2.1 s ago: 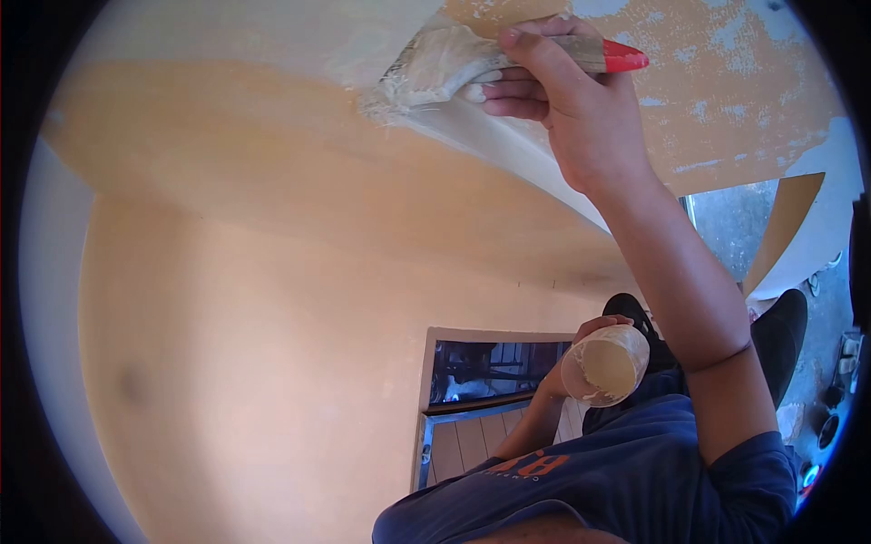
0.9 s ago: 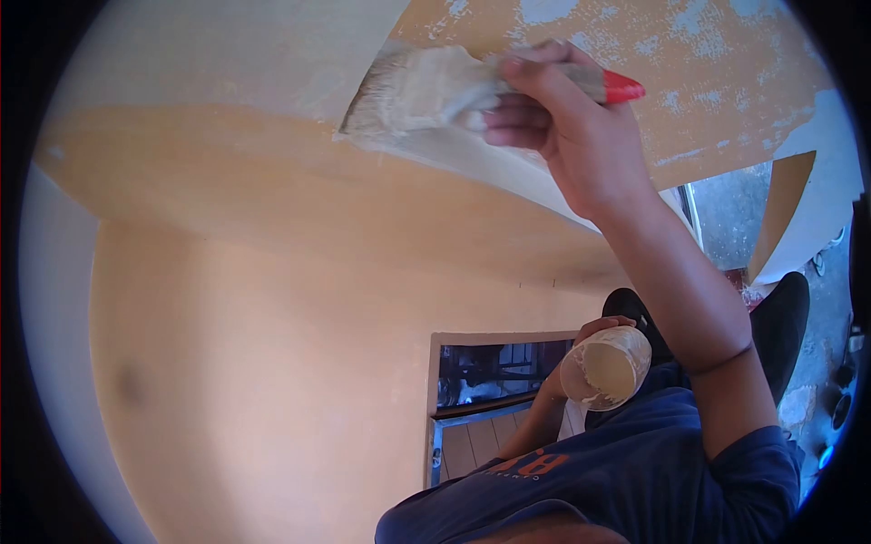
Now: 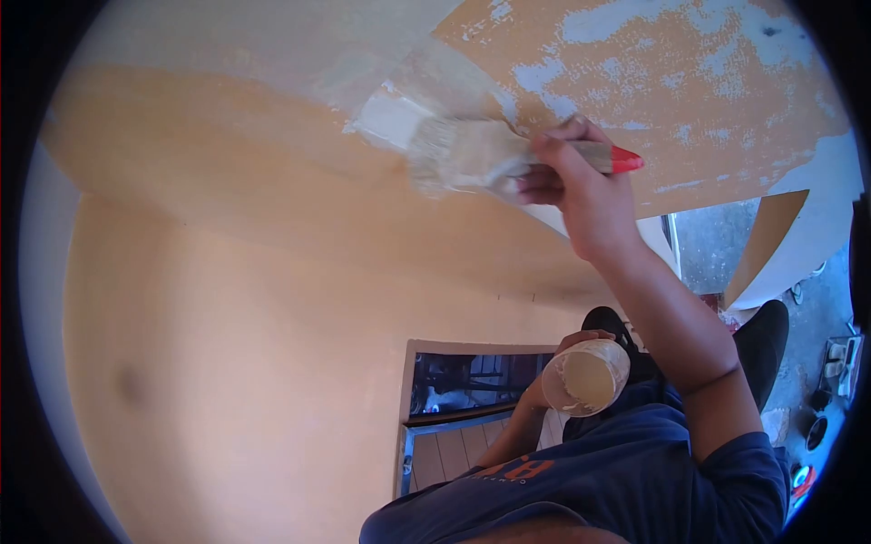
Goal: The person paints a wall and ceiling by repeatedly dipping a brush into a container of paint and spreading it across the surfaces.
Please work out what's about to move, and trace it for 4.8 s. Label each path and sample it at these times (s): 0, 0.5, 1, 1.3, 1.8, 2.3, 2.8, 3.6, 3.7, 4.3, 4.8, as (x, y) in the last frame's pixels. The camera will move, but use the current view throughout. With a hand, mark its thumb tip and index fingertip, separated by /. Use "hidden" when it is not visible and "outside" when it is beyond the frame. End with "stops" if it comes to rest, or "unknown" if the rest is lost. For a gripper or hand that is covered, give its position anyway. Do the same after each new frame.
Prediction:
wide paintbrush with red-tipped handle: (517, 155) (533, 163) (613, 233) (545, 172) (624, 264) (637, 248) (650, 229) (660, 254) (643, 247) (553, 161) (643, 262)
left hand: (590, 402)/(605, 336) (592, 375)/(600, 331) (591, 386)/(606, 333) (591, 386)/(606, 335) (588, 359)/(602, 338) (592, 345)/(610, 341) (590, 343)/(610, 339) (574, 357)/(587, 337) (575, 358)/(590, 337) (587, 398)/(595, 334) (593, 409)/(600, 335)
right hand: (543, 135)/(553, 141) (550, 152)/(554, 151) (634, 224)/(636, 225) (568, 160)/(567, 158) (633, 260)/(636, 260) (655, 240)/(654, 242) (674, 231)/(669, 222) (698, 233)/(667, 248) (685, 225)/(652, 238) (593, 146)/(576, 150) (656, 252)/(652, 253)

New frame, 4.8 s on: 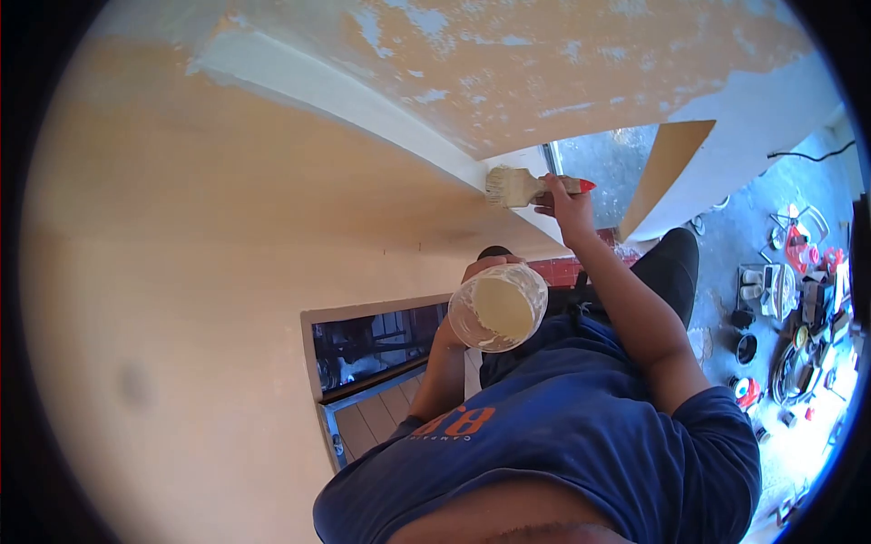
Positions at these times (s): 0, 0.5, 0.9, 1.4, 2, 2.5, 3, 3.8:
wide paintbrush with red-tipped handle: (536, 188) (504, 156) (497, 123) (584, 135) (638, 154) (651, 172) (601, 171) outside
clear plastic paint container: (498, 306) (498, 307) (504, 311) (495, 311) (485, 317) (495, 313) (500, 299) (472, 287)
left hand: (510, 344)/(500, 263) (497, 304)/(503, 264) (497, 289)/(508, 263) (488, 285)/(496, 258) (485, 277)/(491, 261) (506, 279)/(503, 260) (485, 278)/(498, 250) (471, 303)/(466, 234)
right hand: (550, 176)/(545, 179) (508, 145)/(509, 162) (518, 104)/(510, 103) (601, 119)/(592, 119) (660, 148)/(649, 145) (674, 171)/(664, 170) (626, 162)/(611, 162) outside

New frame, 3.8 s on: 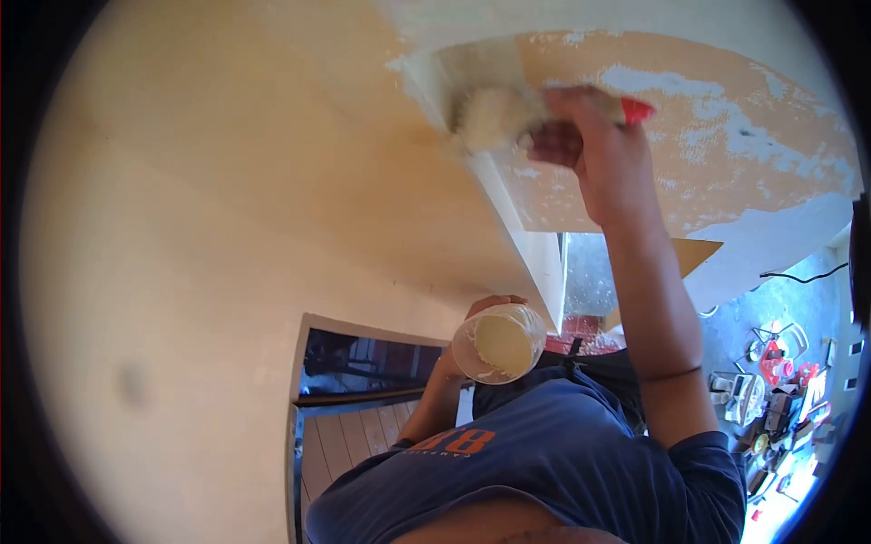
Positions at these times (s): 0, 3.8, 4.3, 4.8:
wide paintbrush with red-tipped handle: (544, 114) (488, 127) (490, 119) (582, 112)
right hand: (562, 98)/(549, 95) (501, 125)/(489, 120) (500, 113)/(484, 105) (590, 122)/(574, 114)

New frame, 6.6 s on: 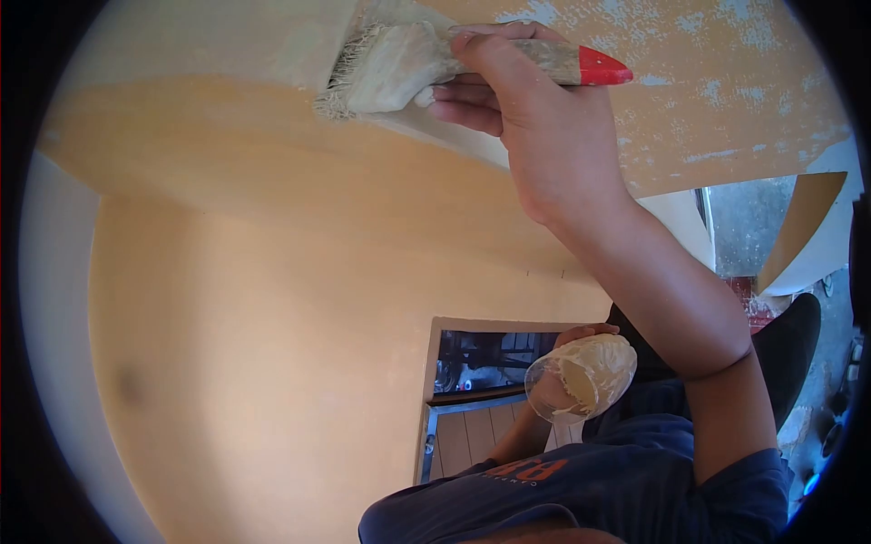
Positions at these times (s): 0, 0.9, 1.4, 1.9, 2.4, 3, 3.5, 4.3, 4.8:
wide paintbrush with red-tipped handle: (456, 61) (477, 95) (441, 72) (435, 61) (515, 114) (444, 109) (349, 152) (354, 154) (335, 153)
left hand: (579, 341)/(595, 328) (582, 341)/(599, 328) (579, 344)/(598, 324) (580, 356)/(597, 326) (583, 353)/(602, 323) (580, 363)/(598, 325) (582, 339)/(606, 321) (587, 351)/(609, 316) (580, 357)/(602, 318)
right hand: (475, 42)/(466, 48) (477, 89)/(475, 71) (449, 53)/(445, 46) (439, 50)/(437, 45) (500, 64)/(534, 125) (433, 122)/(451, 81) (330, 154)/(384, 133) (361, 153)/(366, 139) (329, 164)/(373, 140)

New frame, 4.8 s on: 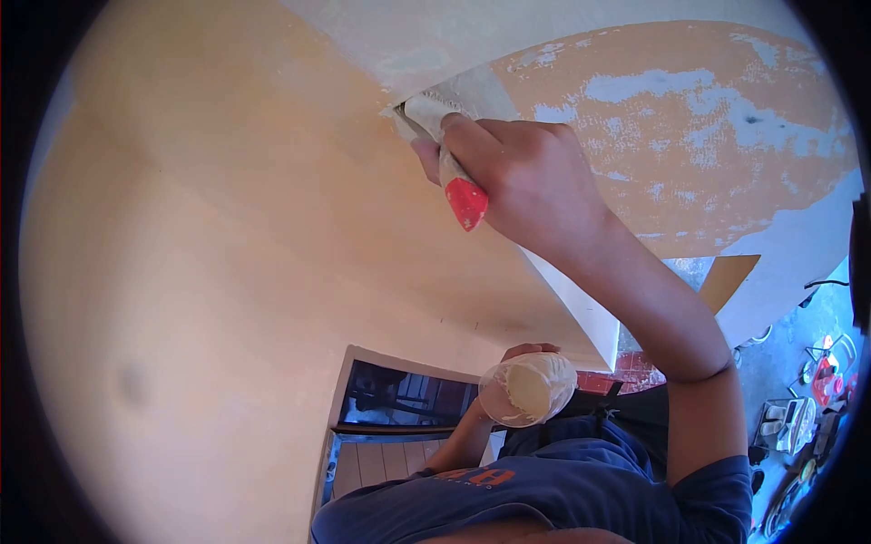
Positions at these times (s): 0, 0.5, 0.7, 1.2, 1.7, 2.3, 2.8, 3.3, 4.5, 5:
wide paintbrush with red-tipped handle: (444, 150) (434, 152) (436, 152) (595, 212) (514, 142) (504, 141) (517, 122) (555, 117) (618, 300) (633, 342)
right hand: (439, 155)/(475, 153) (431, 160)/(463, 157) (436, 162)/(467, 149) (603, 226)/(605, 206) (527, 160)/(515, 129) (526, 151)/(503, 130) (528, 129)/(502, 114) (583, 129)/(552, 102) (651, 290)/(623, 290) (658, 303)/(628, 284)

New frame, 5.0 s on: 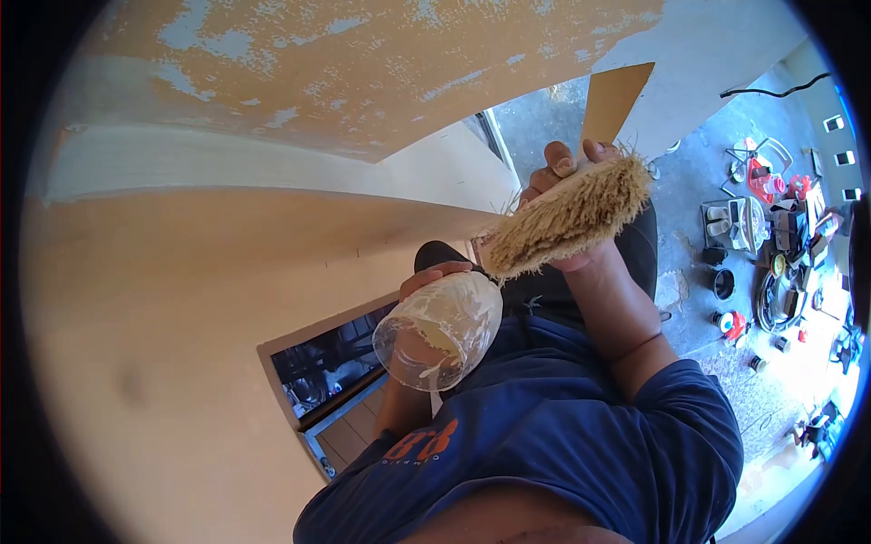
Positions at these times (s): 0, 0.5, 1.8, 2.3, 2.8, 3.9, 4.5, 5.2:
wide paintbrush with red-tipped handle: (572, 204) (553, 186) outside outside outside outside (186, 47) outside
clear plastic paint container: (438, 330) (438, 324) (444, 313) (430, 321) (432, 317) (424, 318) (381, 336) (395, 335)
left hand: (424, 306)/(434, 270) (417, 301)/(431, 267) (420, 275)/(436, 252) (403, 291)/(419, 265) (409, 276)/(431, 260) (455, 336)/(423, 264) (432, 367)/(367, 290) (443, 370)/(384, 285)
right hand: (588, 134)/(529, 117) (607, 145)/(563, 144) outside outside outside outside (250, 24)/(225, 40) outside

